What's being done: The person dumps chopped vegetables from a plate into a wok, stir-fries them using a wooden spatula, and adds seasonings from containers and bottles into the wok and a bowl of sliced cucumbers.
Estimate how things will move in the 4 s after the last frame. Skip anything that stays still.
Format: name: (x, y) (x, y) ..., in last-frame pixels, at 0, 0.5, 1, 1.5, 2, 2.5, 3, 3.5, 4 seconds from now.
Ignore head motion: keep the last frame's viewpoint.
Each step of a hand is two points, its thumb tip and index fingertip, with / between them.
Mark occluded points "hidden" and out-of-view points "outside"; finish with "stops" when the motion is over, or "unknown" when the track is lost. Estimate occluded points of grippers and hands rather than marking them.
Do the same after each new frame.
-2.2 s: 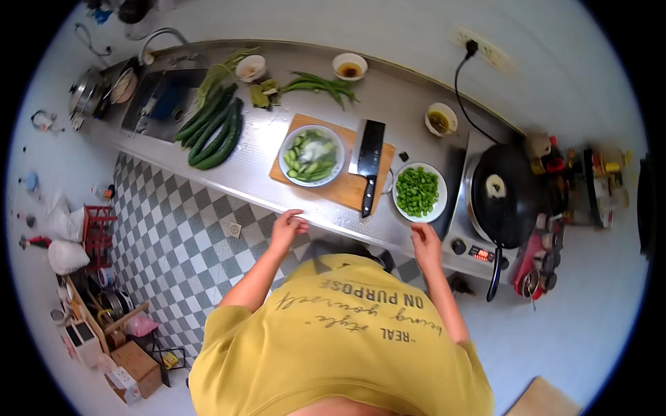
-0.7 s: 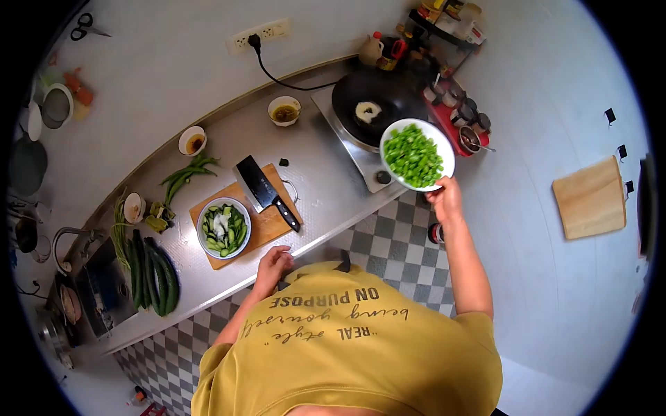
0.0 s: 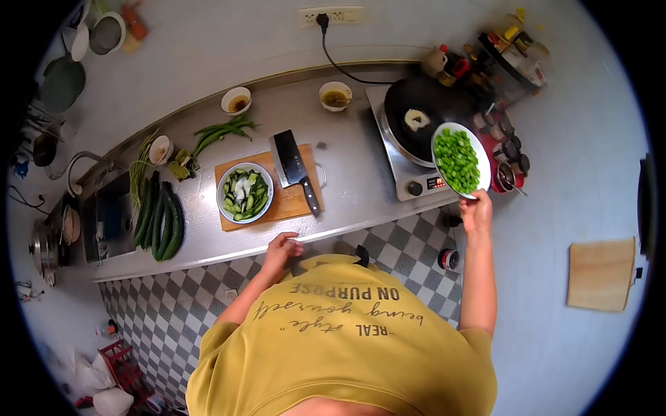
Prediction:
white plate: (461, 160) (471, 153) (473, 156) (445, 135) (486, 148) (381, 236) (432, 122) (429, 93) (414, 145)
chopped green peppers: (456, 160) (467, 153) (469, 155) (441, 138) (419, 123) stops
left hand: (294, 243)/(297, 236) (276, 246)/(280, 238) (299, 235)/(305, 230) (281, 249)/(285, 242) (255, 264)/(261, 259) (242, 299)/(248, 293) (195, 283)/(199, 277) (184, 256)/(188, 251) (213, 204)/(220, 197)
right hand: (474, 190)/(472, 188) (478, 177)/(477, 174) (484, 178)/(482, 174) (459, 142)/(465, 142) (489, 170)/(497, 166) (381, 266)/(384, 257) (446, 139)/(454, 130) (441, 109)/(442, 95) (412, 172)/(420, 162)

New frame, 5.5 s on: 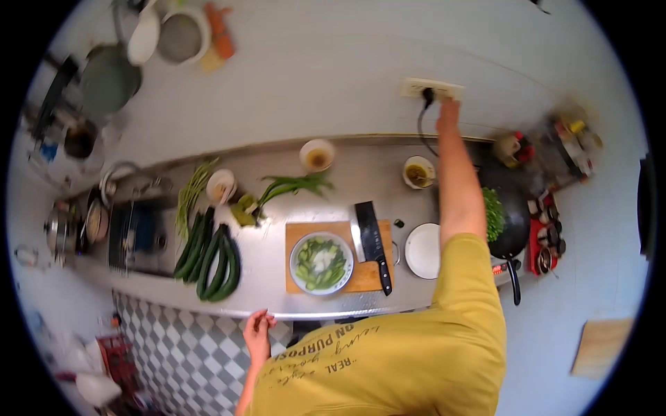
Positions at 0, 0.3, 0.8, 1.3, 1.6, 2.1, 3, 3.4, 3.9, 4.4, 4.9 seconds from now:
wooden spatula: hidden hidden hidden hidden hidden (73, 123) (73, 123) (75, 116) (64, 136) (48, 157) (35, 201)
left hand: (264, 318)/(265, 311) (266, 325)/(268, 317) (250, 322)/(253, 315) (194, 319)/(196, 313) (213, 320)/(217, 315) (246, 352)/(250, 344) (134, 350)/(133, 345) (120, 336)/(119, 331) (114, 333)/(113, 329) (101, 335)/(100, 331) (80, 301)/(82, 295)
right hand: (442, 116)/(443, 101) (443, 105)/(445, 95) (378, 137)/(393, 124) (232, 293)/(234, 291) (271, 313)/(270, 307) (304, 330)/(296, 328) (74, 171)/(78, 156) (82, 133)/(88, 127) (65, 147)/(72, 139) (48, 163)/(54, 157) (43, 211)/(45, 209)

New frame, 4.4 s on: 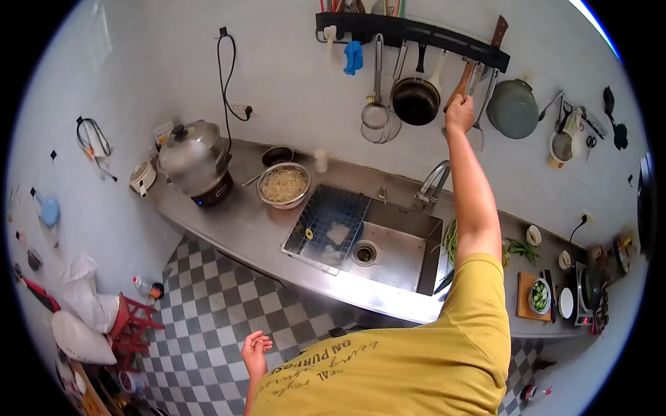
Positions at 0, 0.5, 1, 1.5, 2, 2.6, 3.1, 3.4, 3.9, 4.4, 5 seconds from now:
wooden spatula: (460, 89) (362, 82) (183, 254) (157, 270) (187, 241) (401, 400) outside outside (611, 332) (600, 287) (607, 297)
left hand: (262, 339)/(262, 332) (270, 275)/(272, 267) (188, 252)/(195, 252) (163, 274)/(168, 274) (197, 240)/(202, 245) (386, 391)/(400, 393) (490, 395)/(496, 397) (500, 384)/(501, 383) (482, 373)/(478, 372) (532, 355)/(531, 353) (518, 393)/(515, 392)
right hand: (460, 94)/(461, 99) (374, 110)/(374, 112) (220, 232)/(227, 237) (200, 203)/(210, 211) (225, 239)/(228, 238) (389, 403)/(395, 397) outside outside (606, 345)/(608, 340) (599, 291)/(597, 289) (607, 299)/(606, 297)

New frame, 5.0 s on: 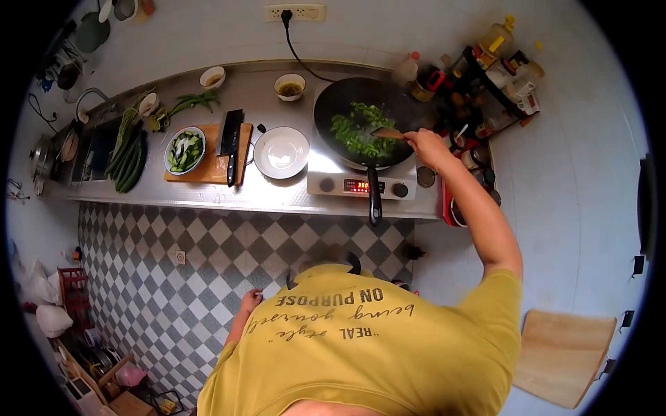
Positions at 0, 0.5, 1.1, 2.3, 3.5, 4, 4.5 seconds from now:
wooden spatula: (393, 134) (376, 127) (401, 147) (373, 107) (378, 115) (395, 125) (378, 114)
left hand: (259, 296)/(259, 292) (268, 308)/(267, 304) (291, 306)/(291, 303) (288, 308)/(288, 303) (295, 321)/(295, 318) (290, 312)/(290, 307) (286, 306)/(285, 301)
right hand: (411, 143)/(407, 138) (387, 132)/(383, 128) (413, 141)/(408, 138) (386, 108)/(382, 105) (395, 108)/(387, 106) (411, 121)/(405, 118) (394, 115)/(389, 111)

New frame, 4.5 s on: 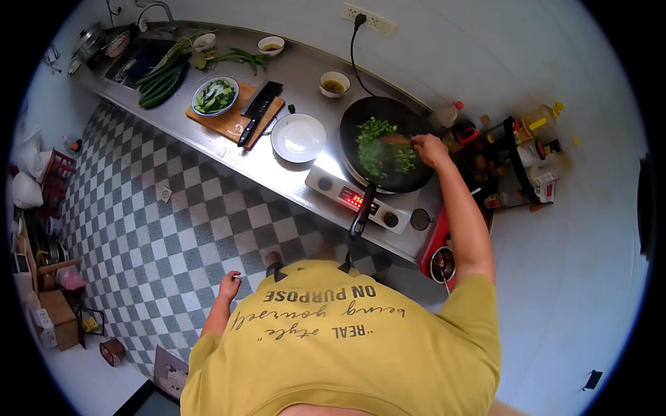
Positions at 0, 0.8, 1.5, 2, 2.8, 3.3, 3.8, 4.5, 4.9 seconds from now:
wooden spatula: (401, 140) (408, 151) (426, 178) (402, 130) (380, 137) (400, 144) (402, 158) (394, 174) (387, 153)
left hand: (238, 280)/(239, 275) (242, 286)/(243, 282) (241, 296)/(242, 294) (246, 282)/(247, 278) (244, 284)/(245, 279) (240, 296)/(240, 292) (243, 284)/(245, 281) (237, 295)/(237, 293) (237, 273)/(238, 269)
right hand: (415, 147)/(412, 141) (421, 156)/(418, 151) (441, 175)/(435, 170) (409, 140)/(407, 136) (402, 143)/(396, 138) (412, 150)/(410, 146) (418, 162)/(415, 156) (409, 175)/(405, 174) (400, 161)/(397, 156)

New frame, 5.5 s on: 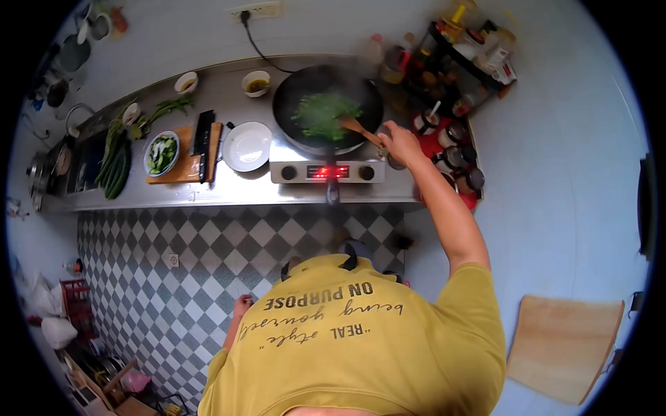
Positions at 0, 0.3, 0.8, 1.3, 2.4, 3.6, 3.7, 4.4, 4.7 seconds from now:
small white seasoning spoon: (434, 110) (434, 110) (434, 111) (435, 116) (440, 112) (383, 81) (406, 84) (433, 115) (436, 115)
left hand: (251, 299)/(252, 296) (269, 286)/(269, 282) (304, 291)/(303, 288) (305, 279)/(303, 277) (296, 275)/(295, 272) (295, 282)/(294, 279) (294, 286)/(293, 282) (299, 276)/(298, 272) (294, 287)/(293, 284)
right hand: (386, 135)/(391, 125) (445, 117)/(446, 113) (434, 105)/(434, 104) (435, 111)/(436, 112) (449, 108)/(448, 109) (404, 78)/(402, 80) (427, 84)/(425, 85) (437, 112)/(437, 113) (442, 113)/(441, 114)

